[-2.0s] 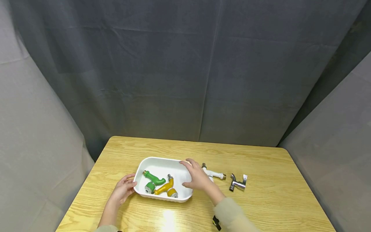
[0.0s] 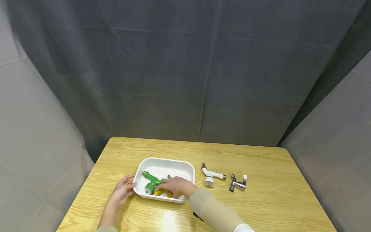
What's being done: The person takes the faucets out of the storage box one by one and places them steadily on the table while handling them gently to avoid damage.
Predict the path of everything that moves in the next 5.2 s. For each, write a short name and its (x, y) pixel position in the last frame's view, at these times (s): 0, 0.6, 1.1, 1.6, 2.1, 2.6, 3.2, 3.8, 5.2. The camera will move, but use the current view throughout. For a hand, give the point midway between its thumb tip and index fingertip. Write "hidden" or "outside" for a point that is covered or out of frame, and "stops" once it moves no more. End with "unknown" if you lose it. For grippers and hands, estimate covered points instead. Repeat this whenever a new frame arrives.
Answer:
yellow faucet: (166, 189) (167, 189) (168, 187) (171, 181) (176, 174) (187, 169) (204, 169) (212, 180) (210, 195)
right hand: (171, 190) (171, 190) (173, 189) (175, 184) (181, 177) (190, 172) (205, 171) (214, 180) (211, 196)

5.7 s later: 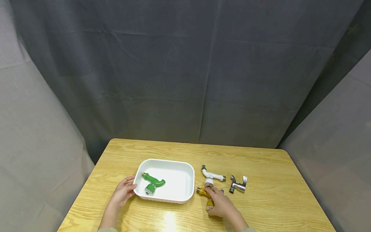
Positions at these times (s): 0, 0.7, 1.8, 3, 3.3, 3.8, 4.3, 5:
right hand: (210, 198) (210, 197) (182, 172) (158, 181) (155, 182) (154, 183) (154, 182) (157, 183)

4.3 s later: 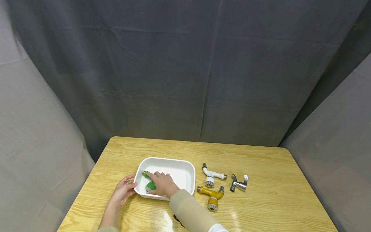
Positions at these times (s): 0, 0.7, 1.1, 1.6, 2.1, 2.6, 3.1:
green faucet: (153, 181) (154, 180) (156, 181) (158, 181) (162, 179) (163, 174) (171, 168)
right hand: (154, 181) (157, 181) (159, 182) (161, 183) (166, 181) (167, 177) (175, 170)

